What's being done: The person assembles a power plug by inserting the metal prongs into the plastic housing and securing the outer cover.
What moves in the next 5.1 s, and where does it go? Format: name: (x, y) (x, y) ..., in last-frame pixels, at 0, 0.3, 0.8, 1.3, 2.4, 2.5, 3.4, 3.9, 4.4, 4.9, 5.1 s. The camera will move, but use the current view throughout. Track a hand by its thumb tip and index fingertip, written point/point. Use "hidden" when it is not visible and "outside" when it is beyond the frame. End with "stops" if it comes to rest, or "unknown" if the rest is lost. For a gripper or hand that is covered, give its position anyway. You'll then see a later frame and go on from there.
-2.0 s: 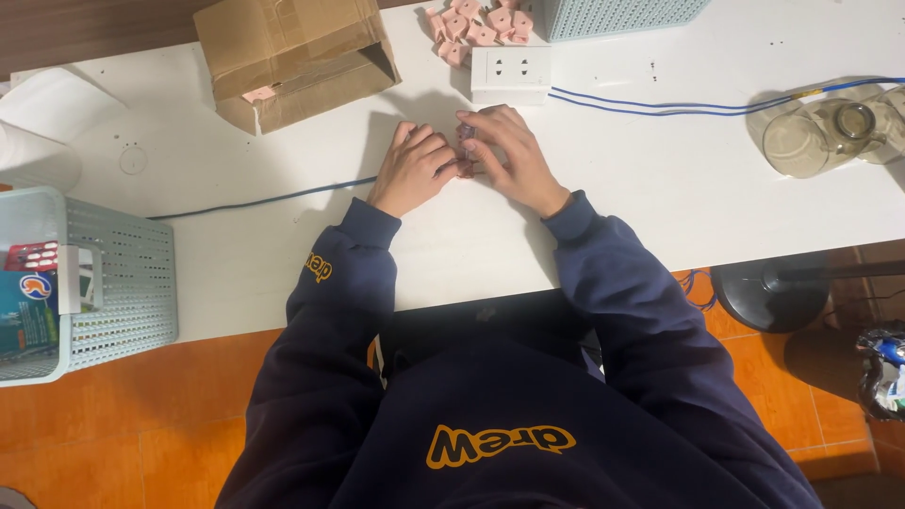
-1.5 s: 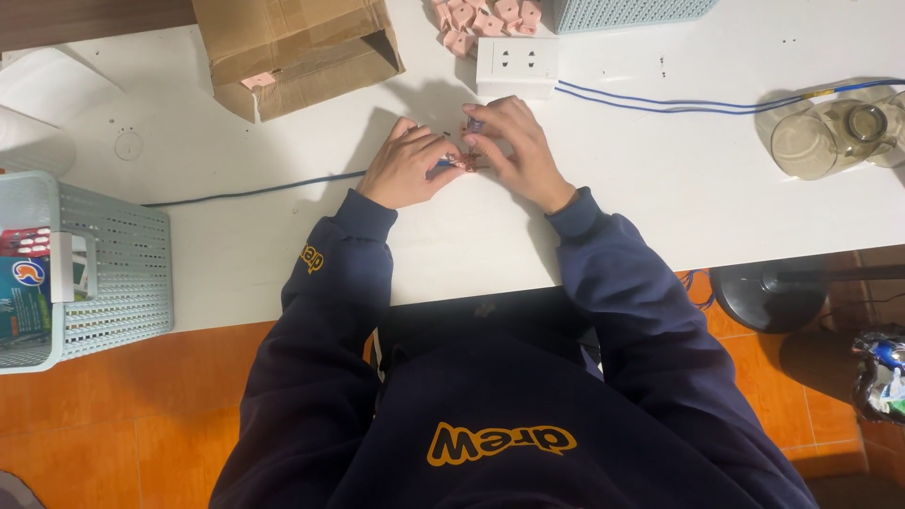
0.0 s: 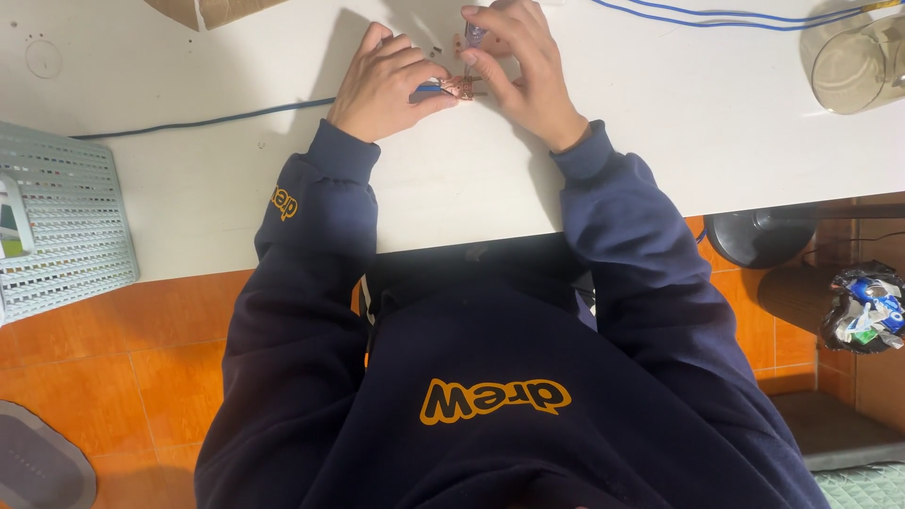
clear tester screwdriver: (472, 37) (474, 36) (489, 18) hidden (513, 11) stops
blue power cord: (212, 120) (211, 120) (214, 121) (213, 122) (197, 123) (194, 120) (190, 120) (211, 119) (216, 116) (235, 113) (235, 109)
left hand: (461, 93)/(440, 83) (462, 95)/(441, 84) (461, 97)/(443, 80) (459, 94)/(449, 97) stops
right hand: (468, 49)/(467, 19) (465, 50)/(464, 19) (503, 5)/(525, 8) unknown

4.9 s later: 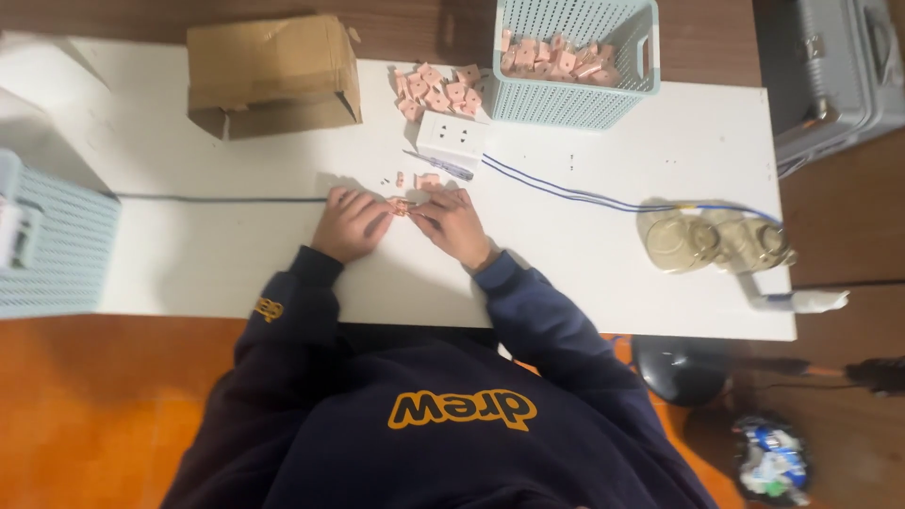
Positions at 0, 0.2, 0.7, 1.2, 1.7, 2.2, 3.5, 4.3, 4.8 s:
metal plug prong: hidden hidden hidden hidden (392, 224) (390, 227) (389, 225) (399, 221) (410, 210)
left hand: (391, 218)/(388, 211) (391, 221)/(390, 213) (392, 224)/(391, 216) (399, 234)/(392, 227) (396, 228)/(392, 226) (390, 228)/(390, 230) (388, 227)/(389, 227) (391, 218)/(390, 223) (392, 208)/(389, 207)
right hand: (411, 217)/(411, 214) (409, 216)/(409, 215) (407, 220)/(406, 216) (396, 228)/(391, 224) (397, 230)/(395, 225) (395, 230)/(392, 226) (394, 228)/(393, 223) (402, 222)/(403, 218) (411, 208)/(410, 203)

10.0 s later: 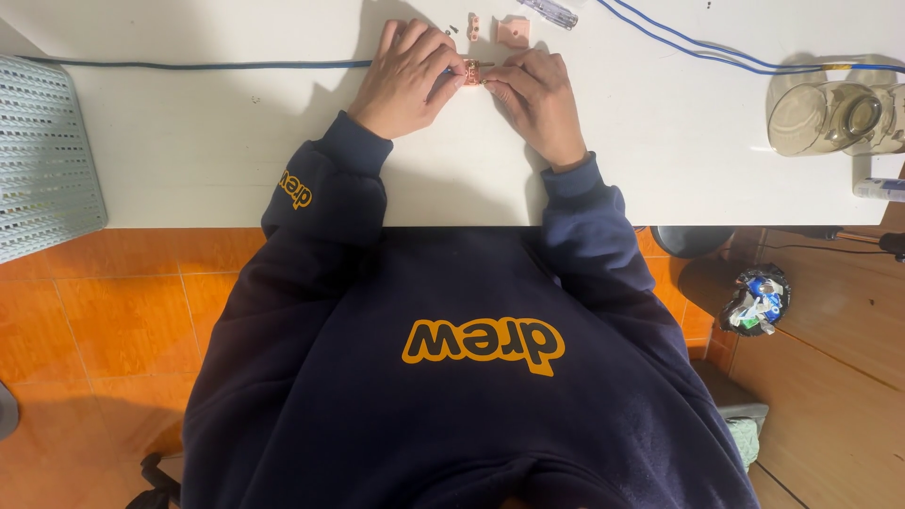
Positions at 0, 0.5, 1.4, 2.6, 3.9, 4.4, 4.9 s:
clear tester screwdriver: (546, 10) (546, 10) hidden (544, 6) (517, 63) (513, 63) (495, 66)
right hand: (489, 83)/(484, 76) (483, 82)/(480, 74) (485, 84)/(479, 77) (555, 32)/(568, 1) (526, 63)/(510, 40) (502, 69)/(504, 37) (488, 69)/(481, 29)

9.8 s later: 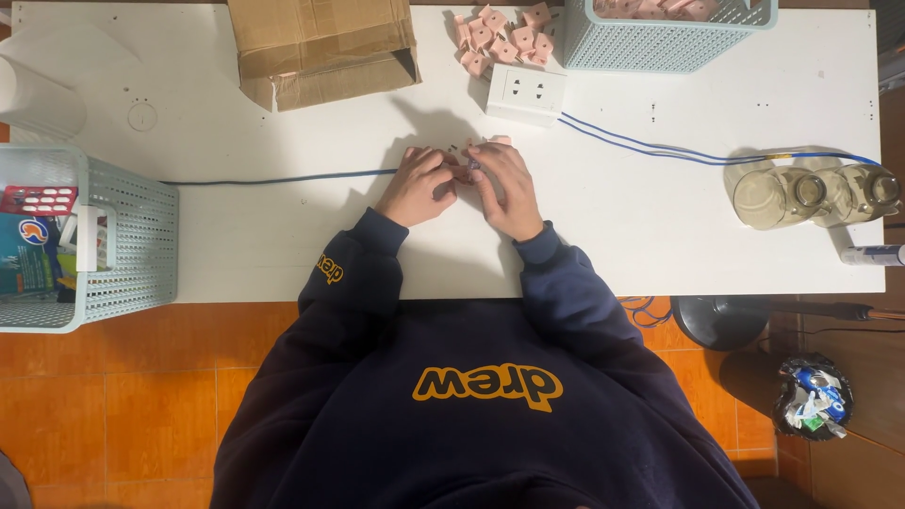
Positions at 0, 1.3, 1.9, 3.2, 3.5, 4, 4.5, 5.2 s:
clear tester screwdriver: (471, 165) (474, 163) (471, 164) (472, 163) (474, 163) (473, 161) (511, 143) (510, 144)
left hand: (455, 186)/(450, 183) (446, 182)/(455, 170) (446, 181)/(449, 172) (448, 181)/(460, 164) stops
right hand: (473, 169)/(467, 148) (476, 166)/(477, 145) (475, 169)/(473, 149) (471, 170)/(473, 151) (469, 170)/(474, 151) (473, 167)/(473, 149) (511, 147)/(523, 129) (508, 148)/(518, 131)

